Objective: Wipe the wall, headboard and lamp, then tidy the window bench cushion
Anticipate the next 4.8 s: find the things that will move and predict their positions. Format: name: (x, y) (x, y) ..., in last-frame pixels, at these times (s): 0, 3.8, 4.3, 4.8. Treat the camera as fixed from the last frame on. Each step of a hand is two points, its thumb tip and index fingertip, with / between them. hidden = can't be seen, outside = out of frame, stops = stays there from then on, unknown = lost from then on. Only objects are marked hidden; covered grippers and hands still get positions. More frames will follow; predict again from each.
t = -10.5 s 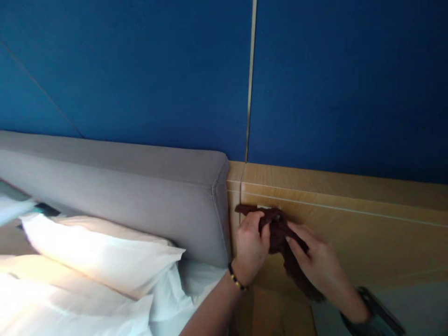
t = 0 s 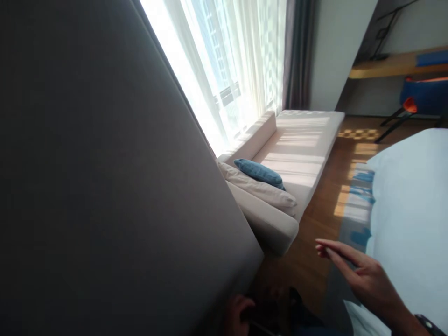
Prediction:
dark maroon cleaning cloth: (260, 317) hidden (297, 153) (287, 169)
teal square cushion: (260, 174) (278, 147) (277, 151) (277, 155)
right hand: (327, 254)/(318, 245) (273, 145)/(274, 147) unknown

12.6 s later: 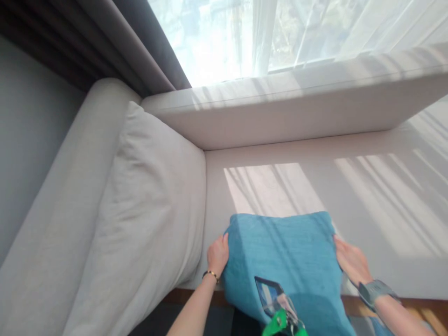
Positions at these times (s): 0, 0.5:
teal square cushion: (286, 269) (300, 250)
left hand: (233, 233)/(235, 241) (252, 185)/(249, 192)
right hand: (326, 236)/(323, 246) (324, 191)/(321, 199)

